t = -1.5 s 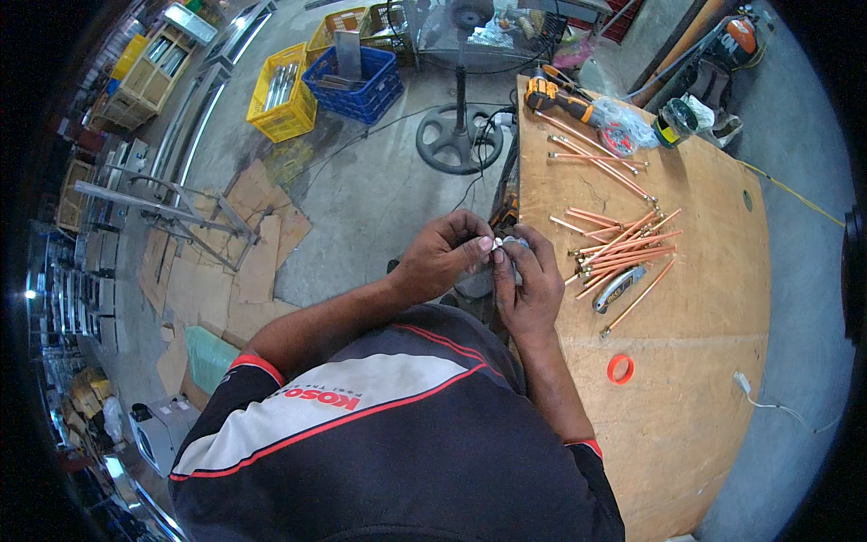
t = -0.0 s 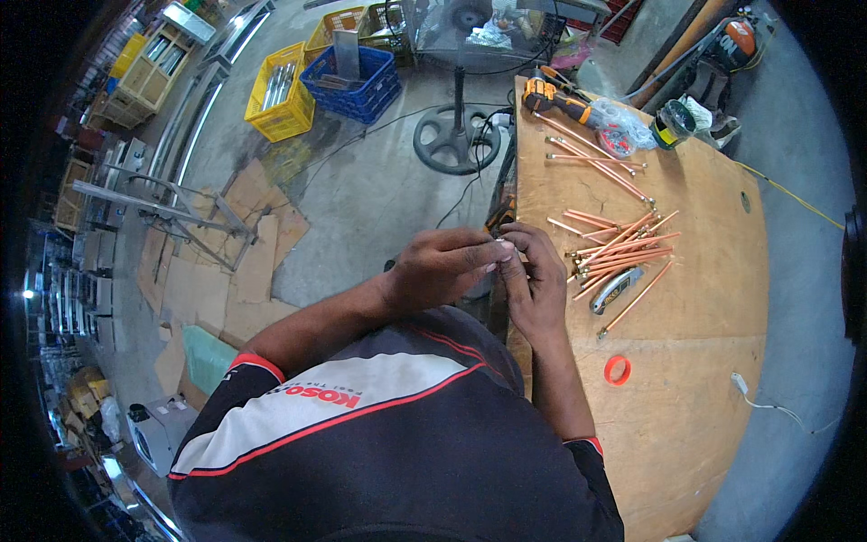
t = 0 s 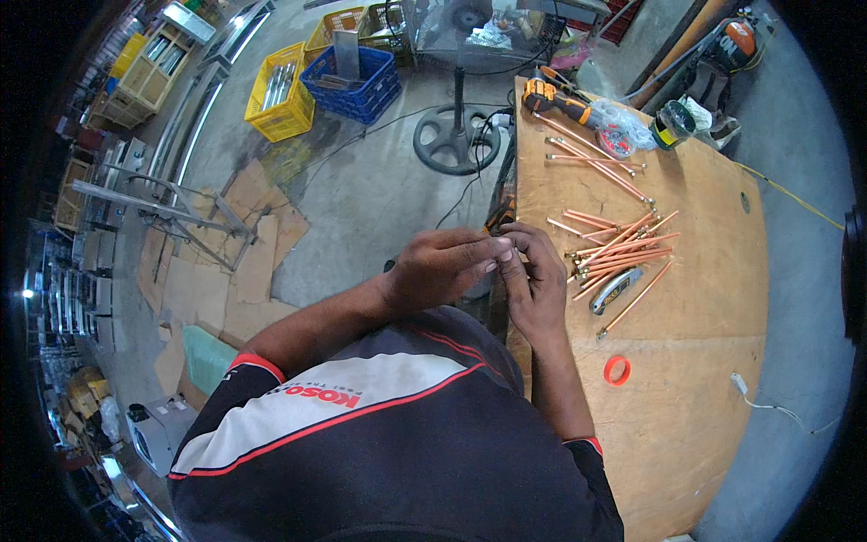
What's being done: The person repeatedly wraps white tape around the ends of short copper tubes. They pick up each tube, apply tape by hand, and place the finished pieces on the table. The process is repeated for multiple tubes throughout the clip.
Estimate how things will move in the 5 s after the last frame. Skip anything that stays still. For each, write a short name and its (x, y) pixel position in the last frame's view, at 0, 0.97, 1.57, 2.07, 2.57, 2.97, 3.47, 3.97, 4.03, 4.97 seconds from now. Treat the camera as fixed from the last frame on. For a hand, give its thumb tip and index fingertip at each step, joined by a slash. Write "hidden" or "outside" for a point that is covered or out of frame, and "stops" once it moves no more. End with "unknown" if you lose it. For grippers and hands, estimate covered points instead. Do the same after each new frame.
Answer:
white thread seal tape roll: (520, 257) (501, 251) (512, 252) (513, 251) (508, 251) (513, 251) (525, 249) stops
left hand: (488, 267)/(505, 245) (476, 248)/(484, 237) (477, 244)/(486, 238) (481, 236)/(488, 235) (478, 230)/(485, 220) (484, 244)/(487, 226) (486, 252)/(481, 248) (481, 242)/(480, 245) (483, 244)/(484, 244) (485, 256)/(486, 247)
right hand: (506, 248)/(504, 238) (485, 251)/(495, 236) (492, 244)/(492, 239) (493, 242)/(495, 235) (486, 244)/(483, 236) (490, 246)/(492, 234) (503, 242)/(506, 231) (505, 246)/(504, 234) (506, 245)/(505, 233) (500, 249)/(500, 238)

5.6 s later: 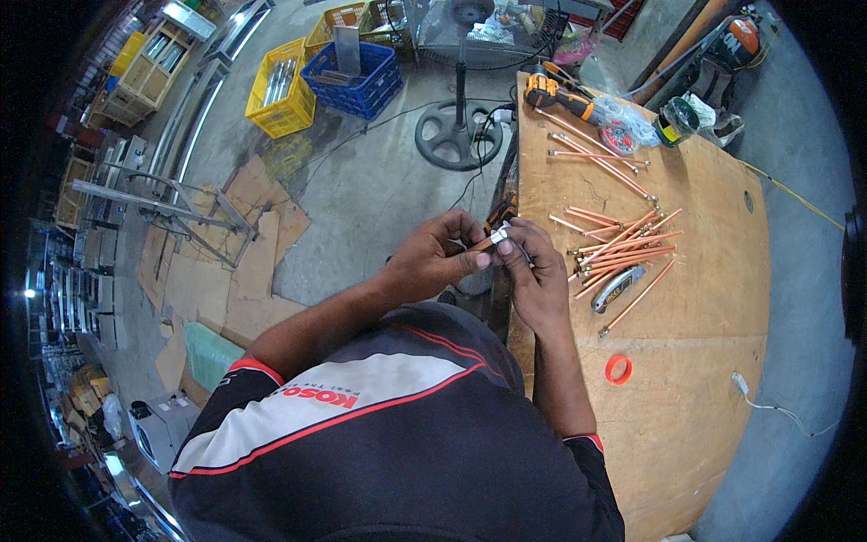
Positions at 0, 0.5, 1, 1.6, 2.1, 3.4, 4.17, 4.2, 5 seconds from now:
white thread seal tape roll: (522, 251) (523, 251) (524, 251) (523, 256) (523, 257) (519, 256) (516, 260) (516, 260) (539, 298)
copper tube with brass nut: (481, 245) (487, 242) (490, 241) (489, 246) (488, 248) (486, 245) (486, 251) (486, 251) (416, 236)
left hand: (484, 255)/(485, 248) (482, 246)/(484, 248) (486, 245)/(486, 257) (486, 249)/(484, 255) (489, 254)/(486, 258) (486, 251)/(485, 254) (486, 251)/(481, 259) (485, 251)/(481, 260) (471, 279)/(459, 278)
right hand: (499, 246)/(499, 236) (500, 247)/(500, 236) (502, 246)/(503, 235) (500, 252)/(503, 241) (500, 252)/(501, 240) (499, 252)/(501, 241) (492, 258)/(494, 246) (492, 259)/(494, 246) (571, 268)/(574, 268)

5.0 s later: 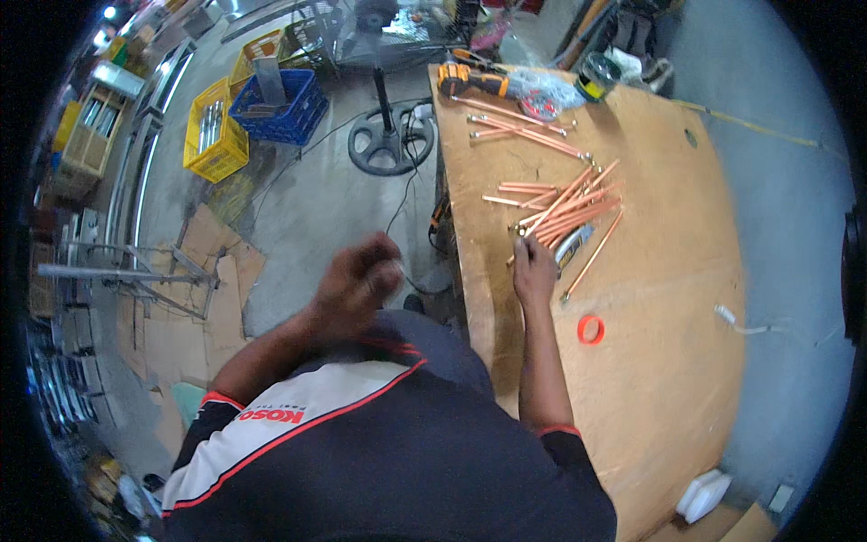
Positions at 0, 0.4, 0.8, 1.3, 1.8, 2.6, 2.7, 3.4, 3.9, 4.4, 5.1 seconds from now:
copper tube with brass nut: (340, 249) (309, 250) (245, 278) (266, 376) (284, 425) outside outside outside (563, 330) (579, 327) (579, 327)
left hand: (395, 275)/(389, 278) (268, 177)/(291, 192) (174, 215)/(204, 214) (217, 328)/(240, 325) (284, 444)/(266, 412) (286, 540)/(257, 528) (292, 541)/(261, 537) outside (336, 388)/(335, 384) (347, 425)/(346, 430) (358, 457)/(361, 450)
right hand: (512, 242)/(516, 242) (489, 288)/(502, 269) (395, 315)/(399, 292) (340, 379)/(344, 367) (300, 405)/(329, 391) (307, 514)/(330, 501) (312, 530)/(337, 512) outside (558, 301)/(564, 289) (500, 310)/(500, 298) (455, 387)/(445, 378)

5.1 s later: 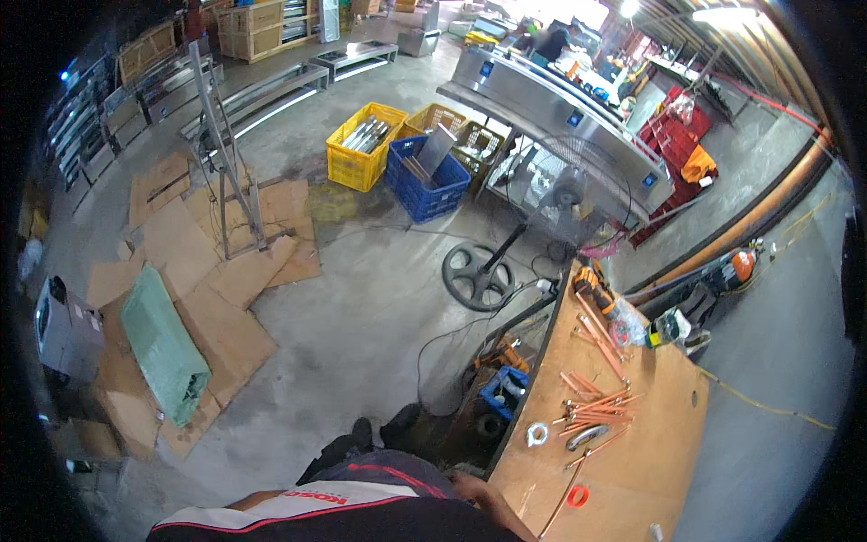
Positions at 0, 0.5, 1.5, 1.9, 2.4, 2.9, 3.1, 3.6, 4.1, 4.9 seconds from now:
copper tube with brass nut: (564, 496) (564, 496) (564, 496) (564, 496) (564, 496) (572, 491) (572, 491) (601, 462) (639, 413) (637, 352)
copper tube with brass nut: (574, 389) (574, 389) (574, 389) (574, 389) (574, 389) (561, 388) (563, 389) (560, 396) (604, 398) (494, 394)
left hand: (309, 490)/(311, 486) (283, 493)/(280, 486) (384, 366)/(381, 353) (464, 395)/(463, 385) (551, 384)/(554, 375) (540, 376)/(543, 370) (539, 377)/(543, 371) (539, 384)/(539, 378) (582, 391)/(583, 385) (541, 379)/(537, 384)
right hand: (443, 490)/(434, 479) (434, 517)/(438, 504) (520, 445)/(528, 438) (524, 454)/(529, 440) (524, 450)/(534, 445) (562, 469)/(560, 474) (556, 463)/(556, 471) (578, 468)/(578, 470) (623, 413)/(621, 414) (539, 443)/(544, 440)

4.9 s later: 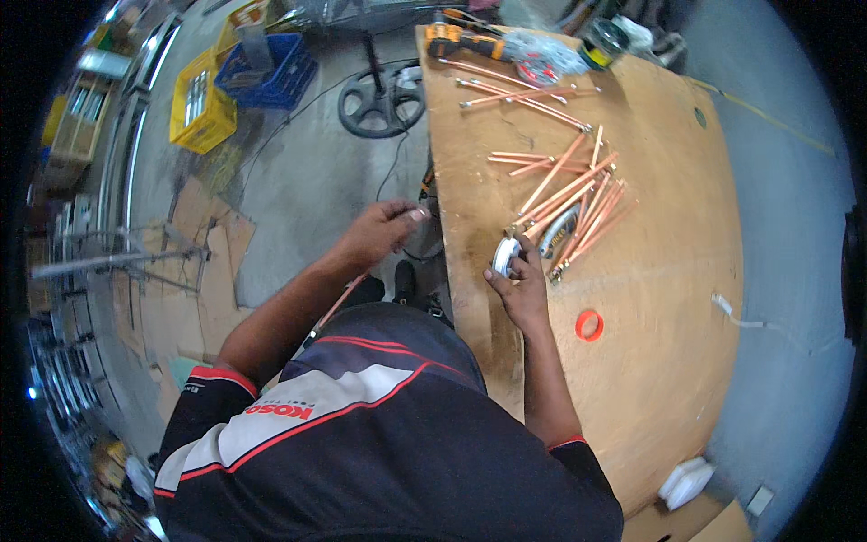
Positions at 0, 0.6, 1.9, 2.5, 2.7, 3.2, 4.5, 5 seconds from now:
white thread seal tape roll: (505, 257) (325, 264) (297, 430) (314, 426) (317, 408) (276, 404) (238, 417) (243, 420)
copper tube with brass nut: (359, 278) (262, 327) (259, 463) (283, 451) (284, 446) (277, 442) (305, 466) (305, 463)
left hand: (419, 212)/(427, 215) (305, 307)/(280, 278) (250, 441)/(255, 439) (267, 438)/(276, 433) (271, 431)/(279, 426) (248, 422)/(256, 413) (236, 447)/(243, 432) (239, 444)/(246, 433)
right hand: (490, 277)/(497, 267) (337, 296)/(321, 277) (309, 447)/(308, 433) (295, 429)/(284, 410) (293, 411)/(294, 406) (275, 417)/(274, 412) (242, 435)/(241, 422) (246, 438)/(244, 424)

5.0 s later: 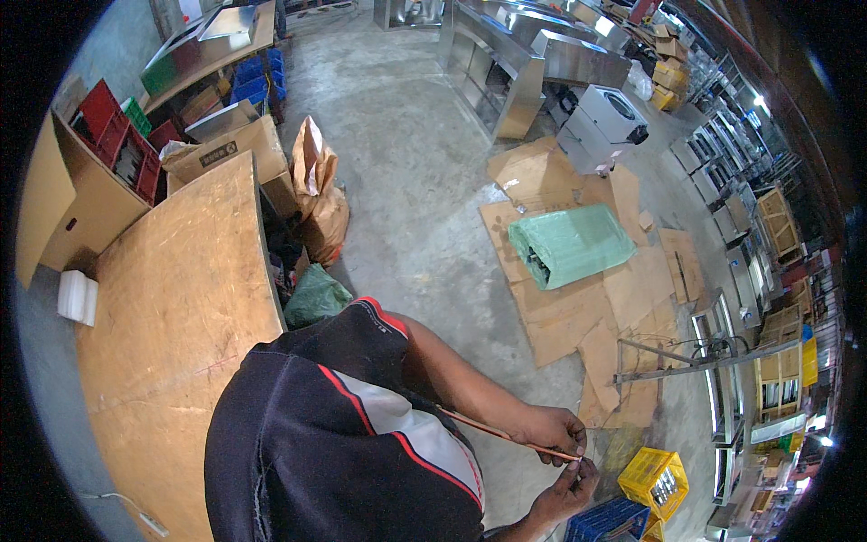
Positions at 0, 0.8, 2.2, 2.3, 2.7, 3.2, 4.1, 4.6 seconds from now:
white thread seal tape roll: (576, 477) (579, 476) (552, 483) (556, 475) (562, 478) (568, 499) (572, 503) (578, 501)
copper tube with brass nut: (511, 438) (524, 432) (512, 433) (511, 433) (542, 447) (553, 458) (563, 467) (562, 466)
left hand: (584, 453)/(575, 459) (568, 463)/(572, 454) (558, 461)/(561, 459) (563, 455)/(566, 453) (568, 462)/(573, 462) (566, 480)/(570, 480) (571, 488)/(570, 484) (578, 493)/(573, 489)
right hand: (576, 462)/(576, 462) (579, 462)/(579, 462) (566, 485)/(562, 487) (568, 481)/(565, 485) (561, 477)/(571, 473) (568, 486)/(569, 485) (575, 491)/(579, 486) (576, 499)/(578, 494)

